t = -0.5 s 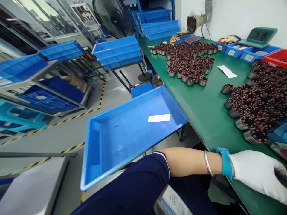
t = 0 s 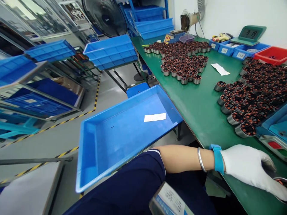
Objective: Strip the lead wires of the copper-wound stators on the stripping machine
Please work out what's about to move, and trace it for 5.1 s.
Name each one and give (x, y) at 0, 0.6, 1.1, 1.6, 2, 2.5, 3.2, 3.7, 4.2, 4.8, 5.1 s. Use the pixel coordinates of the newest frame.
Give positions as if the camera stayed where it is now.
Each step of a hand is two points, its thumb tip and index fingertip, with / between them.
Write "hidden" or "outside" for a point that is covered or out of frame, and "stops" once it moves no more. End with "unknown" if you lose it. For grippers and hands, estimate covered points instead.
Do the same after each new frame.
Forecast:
copper-wound stator: (281, 183) outside outside outside outside outside outside outside outside outside outside
left hand: (279, 187)/(273, 177) outside outside outside outside outside outside outside outside outside outside

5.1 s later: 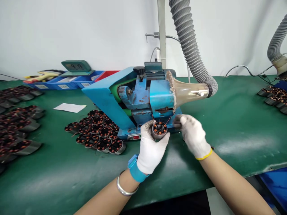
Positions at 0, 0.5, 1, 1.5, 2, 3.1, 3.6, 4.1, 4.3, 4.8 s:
copper-wound stator: (159, 130) (159, 119) (163, 124) (161, 138) outside stops
copper-wound stator: (72, 128) (72, 128) (72, 128) (72, 128) (72, 128) hidden (147, 136) (167, 121) (167, 118) (166, 115)
left hand: (166, 134)/(155, 123) (166, 124)/(157, 114) (167, 130)/(158, 118) (157, 150)/(148, 138) (52, 176)/outside unknown
right hand: (179, 119)/(177, 118) (163, 122)/(158, 117) (165, 130)/(162, 119) (159, 153)/(156, 135) (156, 156)/(152, 143) unknown

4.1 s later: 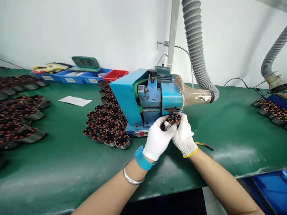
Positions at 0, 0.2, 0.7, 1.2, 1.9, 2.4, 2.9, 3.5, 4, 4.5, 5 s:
copper-wound stator: (174, 120) (174, 117) (173, 115) (170, 127) (169, 126) (171, 116) (172, 115) (170, 128) (169, 120) (172, 118) (116, 166)
left hand: (176, 125)/(173, 117) (176, 121)/(172, 116) (177, 119)/(173, 116) (174, 135)/(169, 119) (178, 131)/(166, 121) (178, 118)/(170, 113) (178, 117)/(169, 114) (180, 130)/(169, 122) (177, 122)/(168, 116) (179, 120)/(171, 115) (127, 163)/(113, 155)
right hand: (167, 122)/(175, 115) (167, 119)/(173, 113) (166, 119)/(174, 113) (168, 142)/(170, 115) (173, 125)/(174, 119) (171, 115)/(170, 112) (175, 116)/(172, 113) (194, 114)/(191, 116) (175, 115)/(169, 115) (179, 114)/(172, 113) (164, 138)/(159, 137)

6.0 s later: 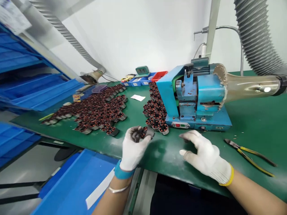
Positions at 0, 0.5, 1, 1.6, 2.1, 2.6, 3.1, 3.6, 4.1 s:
copper-wound stator: (143, 133) (209, 121) (211, 110) (208, 118) (204, 125) (204, 127) (199, 122) (209, 113) (213, 109)
left hand: (150, 132)/(141, 126) (214, 132)/(204, 115) (215, 114)/(209, 112) (214, 125)/(208, 112) (210, 131)/(200, 116) (207, 135)/(199, 120) (206, 127)/(194, 116) (214, 121)/(203, 107) (216, 114)/(207, 106)
right hand: (183, 150)/(180, 137) (198, 125)/(203, 112) (199, 113)/(203, 106) (203, 125)/(206, 111) (215, 116)/(210, 116) (236, 109)/(230, 114) (230, 114)/(225, 119) (205, 117)/(204, 110) (210, 110)/(205, 107)

